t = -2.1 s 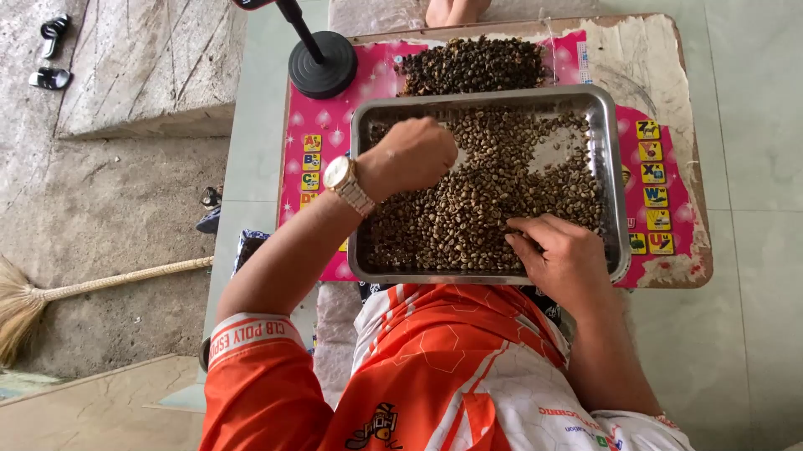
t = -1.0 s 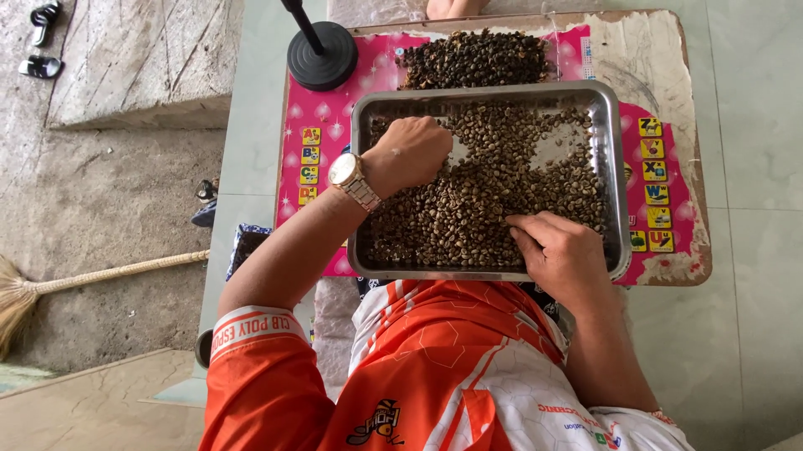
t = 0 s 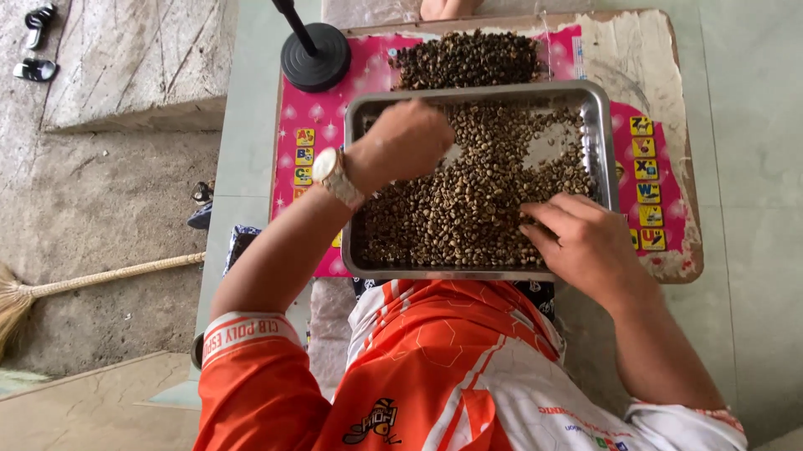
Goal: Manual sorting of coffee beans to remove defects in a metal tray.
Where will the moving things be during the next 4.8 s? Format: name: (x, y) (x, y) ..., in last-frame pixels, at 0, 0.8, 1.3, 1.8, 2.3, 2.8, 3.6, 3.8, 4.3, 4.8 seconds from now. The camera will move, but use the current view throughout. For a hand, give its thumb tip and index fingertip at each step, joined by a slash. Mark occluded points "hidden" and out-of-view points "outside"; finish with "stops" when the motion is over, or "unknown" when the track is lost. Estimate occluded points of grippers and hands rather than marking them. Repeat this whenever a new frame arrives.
left hand: (431, 137)/(427, 152) (428, 154)/(430, 152) (427, 158)/(429, 156) (410, 70)/(414, 78) (450, 120)/(456, 126) (469, 123)/(478, 125) (462, 113)/(463, 122) (437, 122)/(442, 133) (456, 150)/(467, 156) (469, 47)/(467, 56)
right hand: (525, 227)/(525, 209) (496, 168)/(495, 145) (480, 174)/(480, 168) (466, 141)/(470, 141) (530, 155)/(529, 145) (508, 166)/(502, 162) (503, 147)/(501, 148) (500, 135)/(496, 138) (527, 140)/(522, 150) (512, 33)/(508, 37)

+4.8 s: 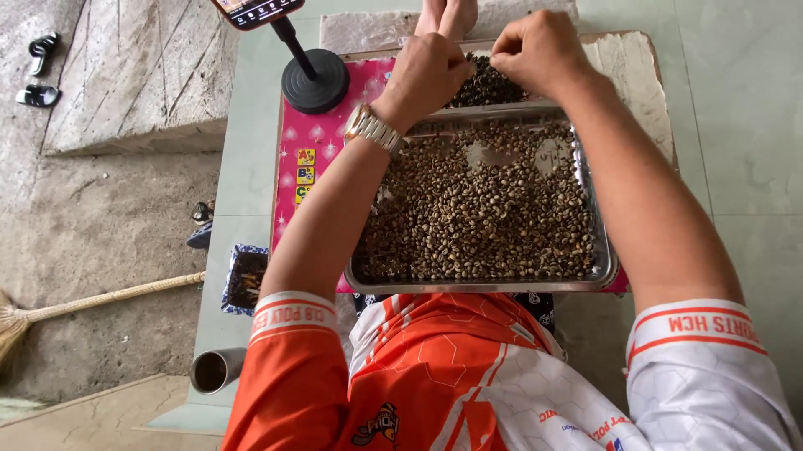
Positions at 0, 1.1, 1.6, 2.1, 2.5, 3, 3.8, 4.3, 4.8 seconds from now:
left hand: (462, 67)/(461, 75) (414, 217)/(413, 226) (424, 261)/(429, 255) (371, 230)/(372, 223) (361, 233)/(349, 224) (347, 229)/(342, 224) (342, 240)/(340, 231) (419, 224)/(415, 204) (429, 208)/(437, 209)
right hand: (503, 55)/(499, 58) (525, 204)/(523, 194) (506, 165)/(502, 158) (499, 163)/(505, 170) (497, 177)/(496, 179) (529, 89)/(488, 44) (502, 195)/(495, 192) (488, 229)/(501, 204) (508, 210)/(500, 198)

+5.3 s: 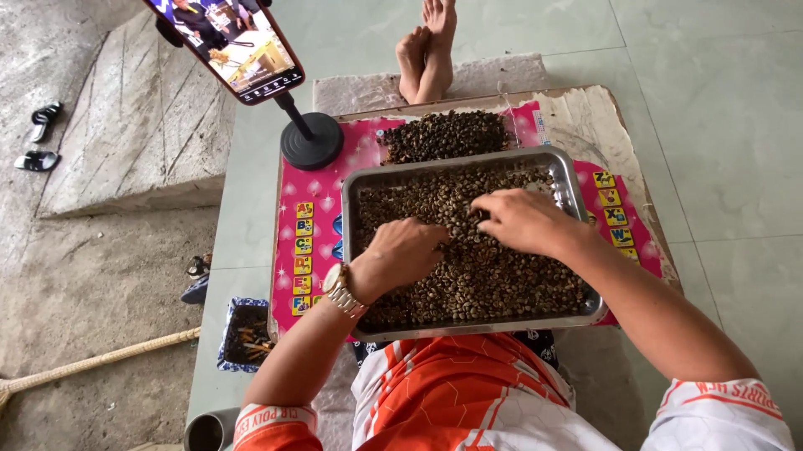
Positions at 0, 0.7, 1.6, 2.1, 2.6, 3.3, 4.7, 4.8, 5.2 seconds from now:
light brown coffee beans: (467, 248) (465, 250) (459, 245) (452, 228) (459, 244) (457, 253) stops
left hand: (435, 254)/(440, 242) (430, 205)/(430, 209) (423, 259)/(422, 260) (439, 289)/(446, 279) (422, 247)/(422, 258) (435, 263)/(433, 264) (452, 257)/(441, 258) (438, 253)/(430, 250) (427, 274)/(424, 271)
right hand: (483, 221)/(476, 206) (477, 210)/(470, 193) (489, 277)/(489, 259) (482, 291)/(481, 272) (492, 265)/(484, 247) (473, 257)/(465, 246) (474, 258)/(480, 244) (490, 259)/(491, 245) (498, 278)/(496, 266)

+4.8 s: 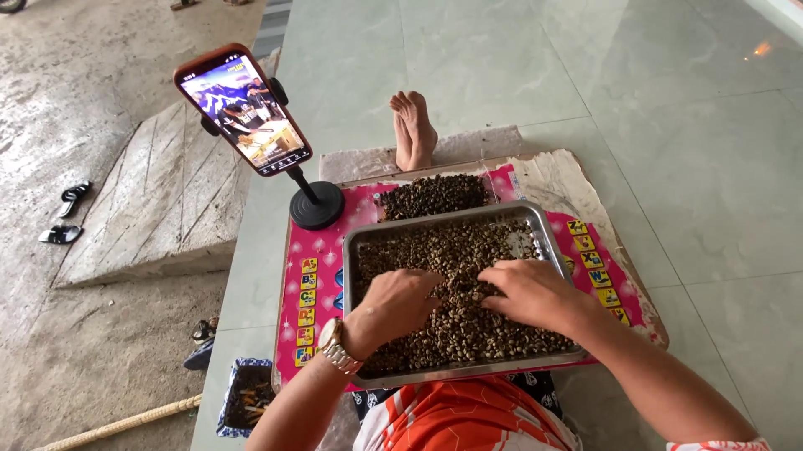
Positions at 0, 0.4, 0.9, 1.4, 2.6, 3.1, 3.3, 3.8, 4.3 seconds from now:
left hand: (436, 297)/(430, 295) (429, 320)/(426, 317) (440, 321)/(432, 308) (429, 321)/(424, 324) (427, 316)/(427, 308) (421, 331)/(413, 303) (406, 360)/(412, 327) (386, 330)/(394, 300) (422, 350)/(426, 329)
right hand: (485, 301)/(486, 288) (496, 321)/(494, 310) (477, 319)/(479, 298) (485, 317)/(486, 304) (502, 305)/(497, 289) (482, 316)/(483, 298) (475, 351)/(470, 332) (504, 316)/(505, 293) (484, 335)/(486, 330)

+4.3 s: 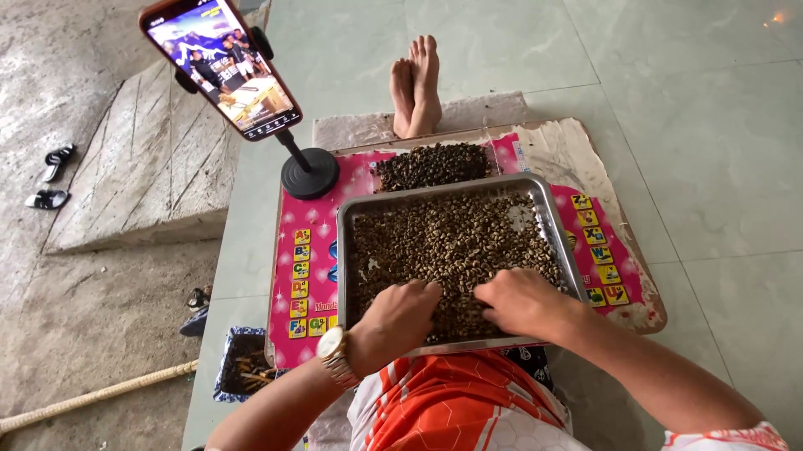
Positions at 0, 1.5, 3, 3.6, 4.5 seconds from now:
light brown coffee beans: (454, 263) (457, 267) (447, 280) stops
left hand: (422, 324)/(426, 303) (421, 282)/(425, 283) (409, 311)/(413, 298) (412, 293)/(415, 285) (404, 273)/(409, 264)
right hand: (485, 310)/(487, 305) (499, 297)/(496, 283) (483, 299)/(482, 301) (495, 279)/(493, 289) (462, 260)/(459, 257)

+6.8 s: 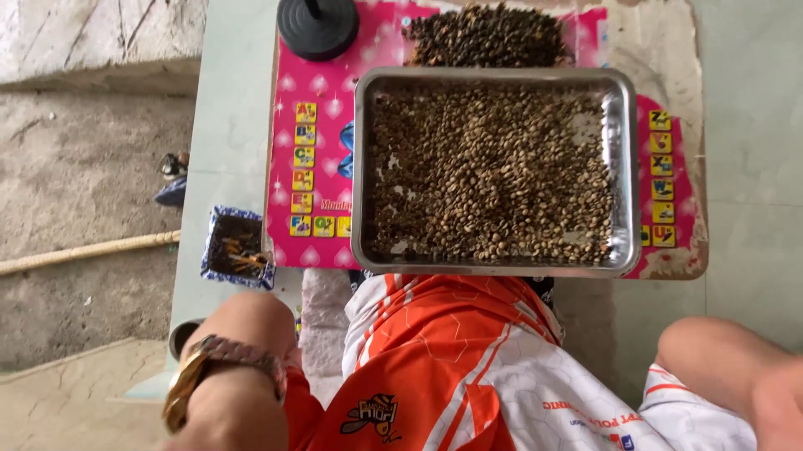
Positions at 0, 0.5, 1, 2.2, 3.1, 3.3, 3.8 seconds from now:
left hand: (365, 290)/(378, 280) (438, 145)/(439, 143) (433, 182)/(443, 164) (434, 175)/(444, 162) (438, 172)/(443, 160) (439, 177)/(446, 161) (437, 203)/(445, 192)
right hand: (659, 296)/(665, 283) (530, 1)/(523, 2) (514, 159)/(506, 145) (506, 89)/(494, 87) (520, 90)/(513, 79) (502, 164)/(495, 146) (501, 166)/(495, 159)

